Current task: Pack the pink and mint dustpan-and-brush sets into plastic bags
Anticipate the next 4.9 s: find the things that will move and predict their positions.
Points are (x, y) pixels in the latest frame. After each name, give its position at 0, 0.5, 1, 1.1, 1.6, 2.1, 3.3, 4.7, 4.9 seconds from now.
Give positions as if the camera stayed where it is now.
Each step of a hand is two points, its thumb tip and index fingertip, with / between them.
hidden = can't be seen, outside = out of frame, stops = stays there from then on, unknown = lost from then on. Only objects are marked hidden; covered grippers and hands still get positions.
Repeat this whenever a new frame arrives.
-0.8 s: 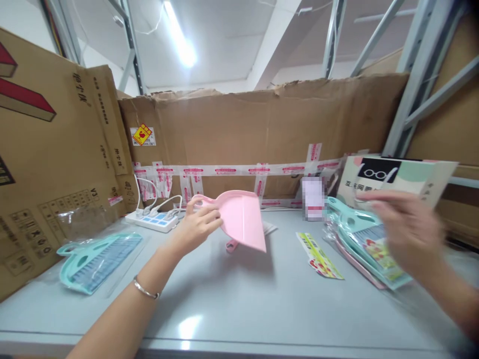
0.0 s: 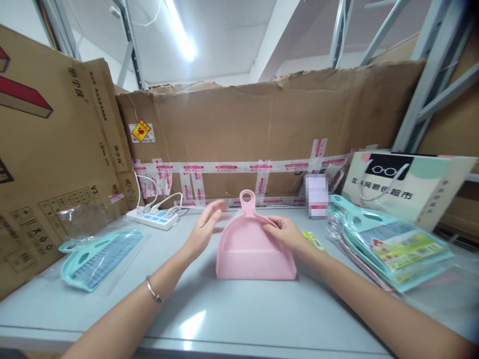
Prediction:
pink dustpan: (253, 245) (213, 205) (218, 222) (221, 231) (248, 254) (266, 268) (252, 276) (250, 274) (250, 272)
pink brush: (242, 232) (244, 229) (245, 239) (246, 237) (247, 246) (262, 260) (248, 266) (246, 264) (246, 262)
left hand: (222, 215)/(230, 206) (194, 200)/(194, 196) (206, 207)/(210, 201) (220, 213)/(225, 209) (242, 227)/(247, 223) (251, 238)/(257, 240) (247, 228)/(245, 233) (249, 232)/(250, 235) (247, 230)/(249, 231)
right hand: (260, 228)/(253, 225) (259, 239)/(250, 236) (262, 225)/(253, 226) (264, 218)/(256, 217) (260, 222)/(261, 228) (255, 224)/(251, 231) (243, 233)/(240, 241) (244, 230)/(240, 238) (244, 231)/(237, 233)

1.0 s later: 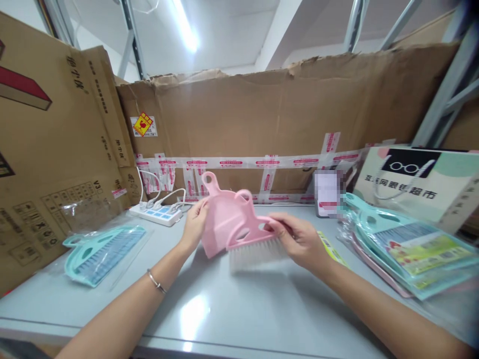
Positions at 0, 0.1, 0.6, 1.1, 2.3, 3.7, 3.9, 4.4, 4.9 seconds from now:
pink dustpan: (222, 219) (226, 230) (255, 254) (274, 270) (259, 277) (257, 275) stops
pink brush: (252, 239) (253, 237) (254, 246) (270, 261) (255, 267) (253, 265) stops
left hand: (211, 204)/(214, 198) (224, 210)/(230, 206) (249, 226)/(254, 221) (258, 238)/(264, 239) (254, 228)/(252, 233) (256, 232)/(257, 235) (253, 229)/(255, 230) stops
right hand: (270, 225)/(261, 225) (272, 217)/(263, 216) (267, 221)/(268, 227) (263, 223)/(258, 230) (249, 232)/(246, 240) (251, 230)/(246, 237) (251, 230)/(243, 231) (252, 240)/(242, 235) (250, 231)/(241, 230)

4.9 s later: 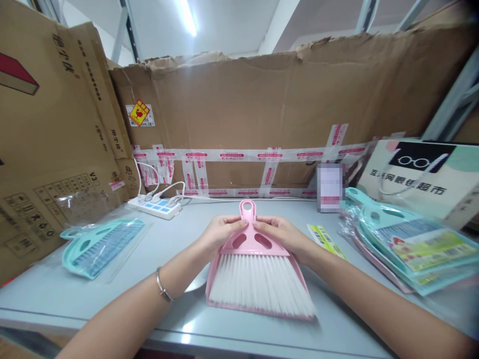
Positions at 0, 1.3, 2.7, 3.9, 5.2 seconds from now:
pink dustpan: (255, 266) (253, 244) (248, 226) (254, 220) (269, 209)
pink brush: (253, 256) (252, 239) (246, 218) (249, 213) (264, 202)
green-yellow paper label: (325, 241) (337, 258) (253, 228) (261, 221) (274, 208)
clear plastic bag: (80, 209) (80, 209) (80, 209) (80, 212) (213, 226)
left hand: (254, 222)/(255, 222) (246, 220)/(249, 219) (245, 216)/(240, 209) (116, 233)/(110, 240) (205, 225)/(204, 220)
right hand: (250, 225)/(241, 224) (318, 239)/(306, 226) (271, 208)/(269, 206) (263, 217)/(263, 208) (276, 208)/(276, 198)

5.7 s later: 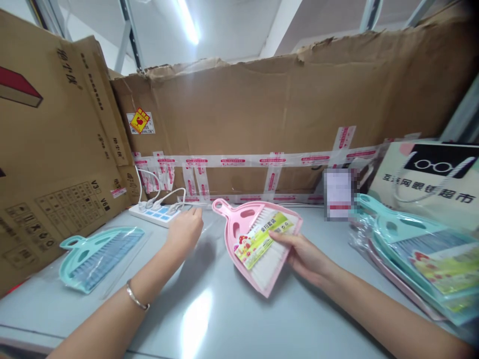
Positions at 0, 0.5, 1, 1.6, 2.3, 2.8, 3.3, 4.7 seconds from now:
pink dustpan: (258, 240) (239, 282) (247, 263) (260, 231) (247, 233) (247, 241) (241, 228) (247, 221)
pink brush: (253, 234) (237, 272) (244, 253) (256, 223) (245, 226) (244, 233) (239, 224) (247, 216)
green-yellow paper label: (263, 240) (242, 270) (247, 264) (262, 238) (248, 245) (247, 240) (241, 229) (248, 219)
clear plastic bag: (206, 234) (204, 223) (208, 232) (235, 204) (240, 217) (240, 231) (236, 224) (243, 223)
left hand: (197, 217)/(199, 220) (219, 232)/(218, 237) (233, 244)/(234, 249) (220, 216)/(224, 218) (238, 243)/(232, 223) (235, 236)/(237, 241) (231, 245)/(235, 226) (234, 253)/(226, 215)
right hand: (268, 232)/(263, 223) (250, 259)/(241, 246) (252, 253)/(251, 236) (266, 237)/(269, 221) (270, 228)/(280, 220) (265, 232)/(260, 233) (270, 240)/(266, 231) (268, 234)/(273, 230)

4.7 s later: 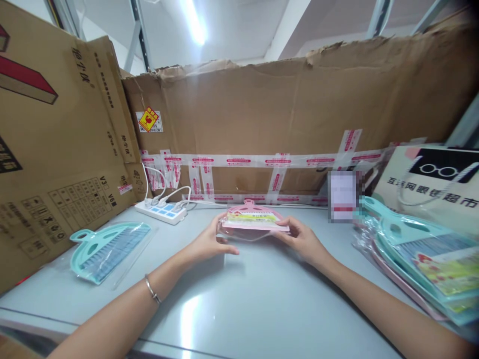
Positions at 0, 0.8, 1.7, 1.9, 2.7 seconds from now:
pink dustpan: (253, 219) (252, 206) (244, 219) (250, 225) (310, 186)
pink brush: (252, 214) (251, 202) (241, 213) (247, 219) (306, 182)
green-yellow paper label: (253, 218) (252, 211) (246, 223) (257, 232) (334, 273)
clear plastic bag: (251, 219) (250, 206) (242, 224) (248, 230) (125, 200)
left hand: (240, 250)/(231, 214) (231, 227)/(222, 224) (232, 223)/(231, 226) (227, 217)/(240, 234) (138, 205)/(135, 198)
right hand: (273, 233)/(277, 229) (278, 225)/(282, 213) (271, 226)/(270, 230) (270, 229)/(272, 233) (323, 201)/(334, 200)

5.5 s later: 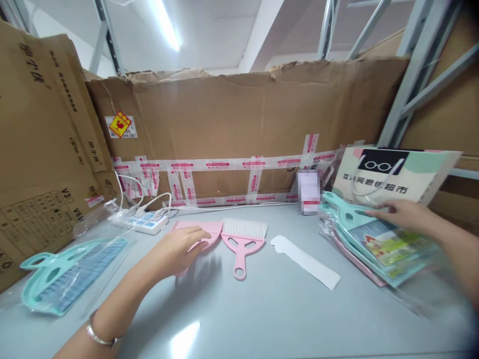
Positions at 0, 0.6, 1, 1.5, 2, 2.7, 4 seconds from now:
mint dustpan: (364, 232) (328, 202) (250, 205) (253, 199) (258, 213) (237, 224) (201, 222)
mint brush: (364, 229) (329, 200) (249, 203) (256, 196) (255, 209) (235, 219) (242, 230)
clear plastic bag: (374, 241) (335, 207) (254, 205) (256, 190) (123, 204) (115, 203) (115, 203)
green-yellow paper label: (388, 245) (351, 227) (272, 213) (293, 221) stops
left hand: (202, 242)/(210, 244) (243, 218)/(242, 212) (234, 197)/(225, 194) (249, 199)/(236, 211) (122, 195)/(101, 199) (212, 224)/(205, 205) (198, 223)/(197, 219)
right hand: (363, 210)/(375, 209) (329, 172)/(329, 174) (267, 188)/(278, 177) (272, 201)/(277, 204) (272, 207)/(282, 206) (235, 222)/(232, 212) unknown

